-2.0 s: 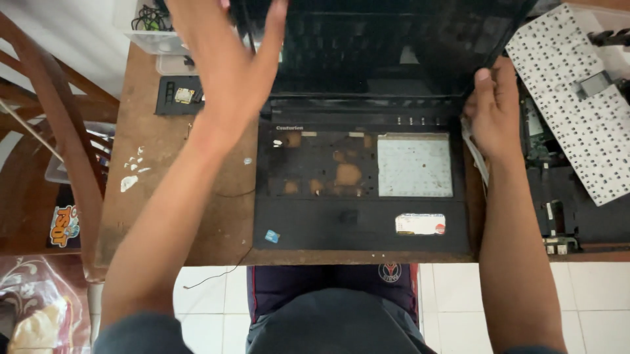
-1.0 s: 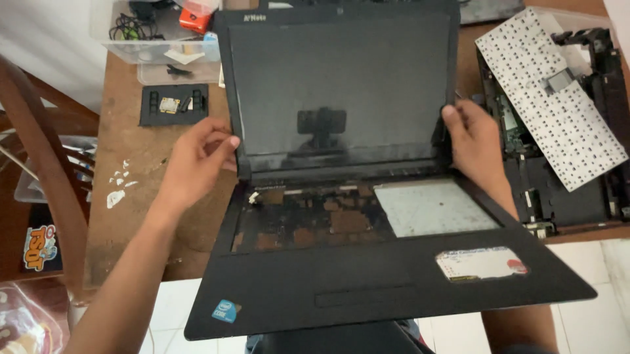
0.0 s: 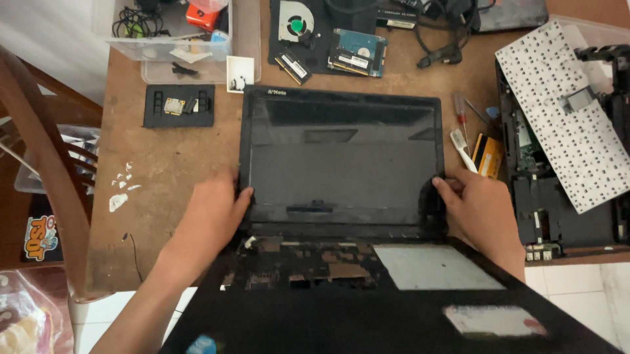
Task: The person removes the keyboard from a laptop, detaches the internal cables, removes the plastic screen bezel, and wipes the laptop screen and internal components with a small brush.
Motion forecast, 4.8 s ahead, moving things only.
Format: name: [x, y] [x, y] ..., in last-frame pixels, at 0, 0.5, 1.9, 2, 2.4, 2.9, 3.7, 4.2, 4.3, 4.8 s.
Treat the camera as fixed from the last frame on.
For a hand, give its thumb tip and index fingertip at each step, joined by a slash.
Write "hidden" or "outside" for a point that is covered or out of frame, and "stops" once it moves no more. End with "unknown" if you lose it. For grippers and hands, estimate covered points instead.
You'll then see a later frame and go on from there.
black laptop: [345, 232] [347, 246] [345, 252] stops
black plastic screen bezel: [343, 227] [346, 240] stops
left hand: [249, 191]/[236, 186] [254, 204]/[242, 201] [324, 139]/[301, 107] [327, 138]/[303, 109] [326, 137]/[303, 112] [327, 135]/[304, 114] [330, 133]/[304, 112] [330, 129]/[304, 112] stops
right hand: [436, 183]/[443, 183] [441, 196]/[446, 193] [333, 143]/[346, 117] [331, 143]/[342, 117] [331, 141]/[343, 117] [333, 133]/[352, 120] [333, 133]/[354, 119] [335, 131]/[357, 121] [336, 130]/[358, 120] [344, 129]/[373, 122]

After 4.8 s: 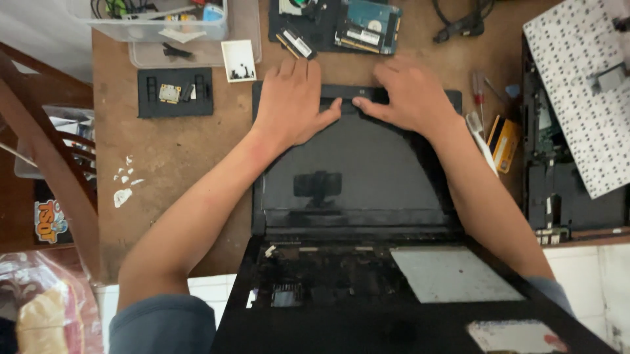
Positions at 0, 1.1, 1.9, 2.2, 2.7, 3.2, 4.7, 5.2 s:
black plastic screen bezel: [356, 219] [359, 216] [360, 218] [361, 217] [360, 219] [353, 221] [362, 203] [364, 198]
left hand: [342, 94]/[308, 77] [345, 95]/[309, 79] [344, 94]/[310, 78] [344, 95]/[310, 76] [341, 94]/[308, 75] [341, 95]/[308, 74] [349, 60]/[335, 17] unknown
right hand: [356, 96]/[390, 87] [349, 98]/[367, 88] [357, 99]/[376, 88] [360, 98]/[379, 87] [365, 99]/[400, 89] [386, 107]/[422, 89] [476, 194]/[481, 159] [489, 171]/[494, 127]

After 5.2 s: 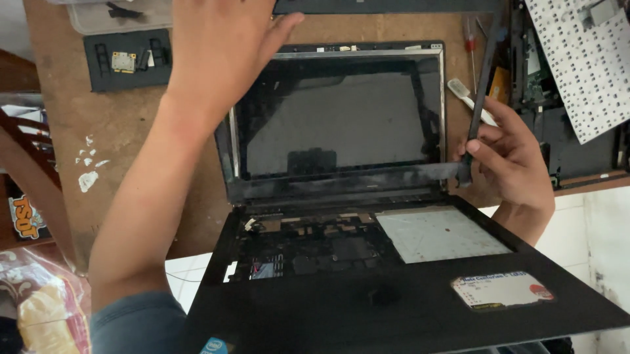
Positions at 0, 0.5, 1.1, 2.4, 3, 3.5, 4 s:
black plastic screen bezel: [346, 181] [359, 117] [383, 33] outside [349, 3] [342, 19] [342, 19]
white toothbrush: [471, 103] [471, 103] [471, 103] [471, 103] [471, 103] [471, 103] [431, 60]
right hand: [475, 144]/[479, 97] [513, 88]/[535, 28] [547, 30]/outside outside outside [492, 92]/[478, 78] [467, 89]/[465, 74]

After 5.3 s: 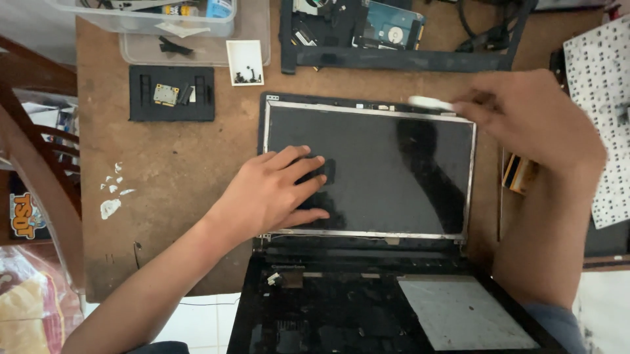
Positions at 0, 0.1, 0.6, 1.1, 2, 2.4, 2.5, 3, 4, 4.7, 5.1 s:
white toothbrush: [445, 106] [399, 111] [412, 110] [411, 96] [419, 105] [440, 96] [426, 109] [451, 99] [466, 101] [375, 152] [374, 151]
right hand: [452, 111]/[447, 108] [413, 117]/[409, 110] [424, 120]/[425, 112] [411, 101]/[417, 96] [418, 106]/[417, 102] [425, 105]/[426, 99] [421, 110]/[419, 107] [439, 105]/[440, 103] [456, 105]/[456, 106] [365, 158]/[358, 152] [364, 156]/[358, 146]

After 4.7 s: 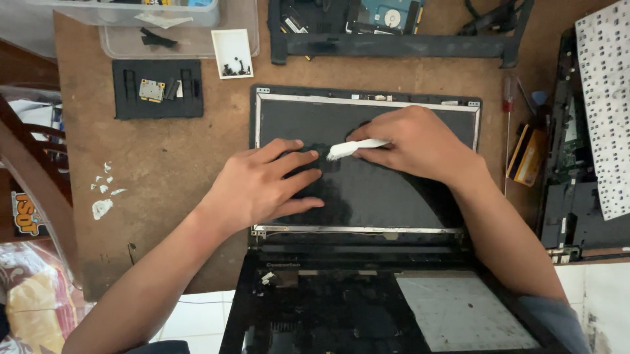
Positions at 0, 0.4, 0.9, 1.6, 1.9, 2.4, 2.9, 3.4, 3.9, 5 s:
white toothbrush: [362, 146] [361, 143] [513, 100] [530, 117] [524, 122] [505, 23] [361, 26] [267, 16] [387, 39] [451, 101]
left hand: [322, 199]/[314, 176] [321, 198]/[314, 173] [322, 194]/[316, 172] [322, 192]/[316, 171] [321, 192]/[316, 172] [320, 199]/[311, 172] [315, 200]/[304, 176] [317, 200]/[292, 177] [318, 197]/[298, 172] [324, 192]/[309, 166]
right hand: [359, 149]/[352, 143] [358, 147]/[352, 137] [462, 163]/[446, 160] [451, 196]/[450, 182] [438, 193]/[443, 182] [450, 41]/[447, 54] [355, 40]/[364, 43] [241, 31]/[242, 21] [398, 60]/[400, 53] [470, 104]/[471, 93]

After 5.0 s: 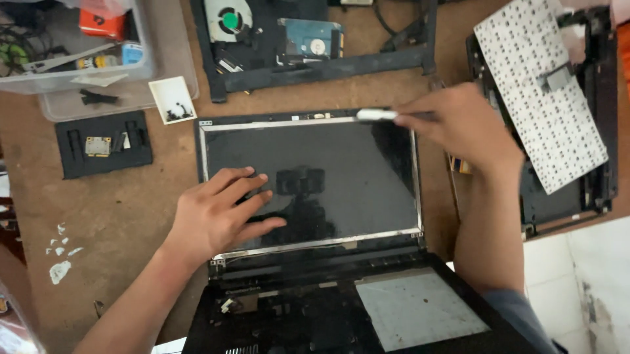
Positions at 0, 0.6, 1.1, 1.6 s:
white toothbrush: [388, 116] [372, 111] [413, 110] [423, 113]
left hand: [286, 222]/[266, 200] [279, 216]/[267, 196] [268, 190]/[211, 138] [269, 189]/[211, 137]
right hand: [404, 117]/[404, 106] [380, 109]/[382, 105] [413, 112]/[431, 113] [426, 114]/[446, 112]

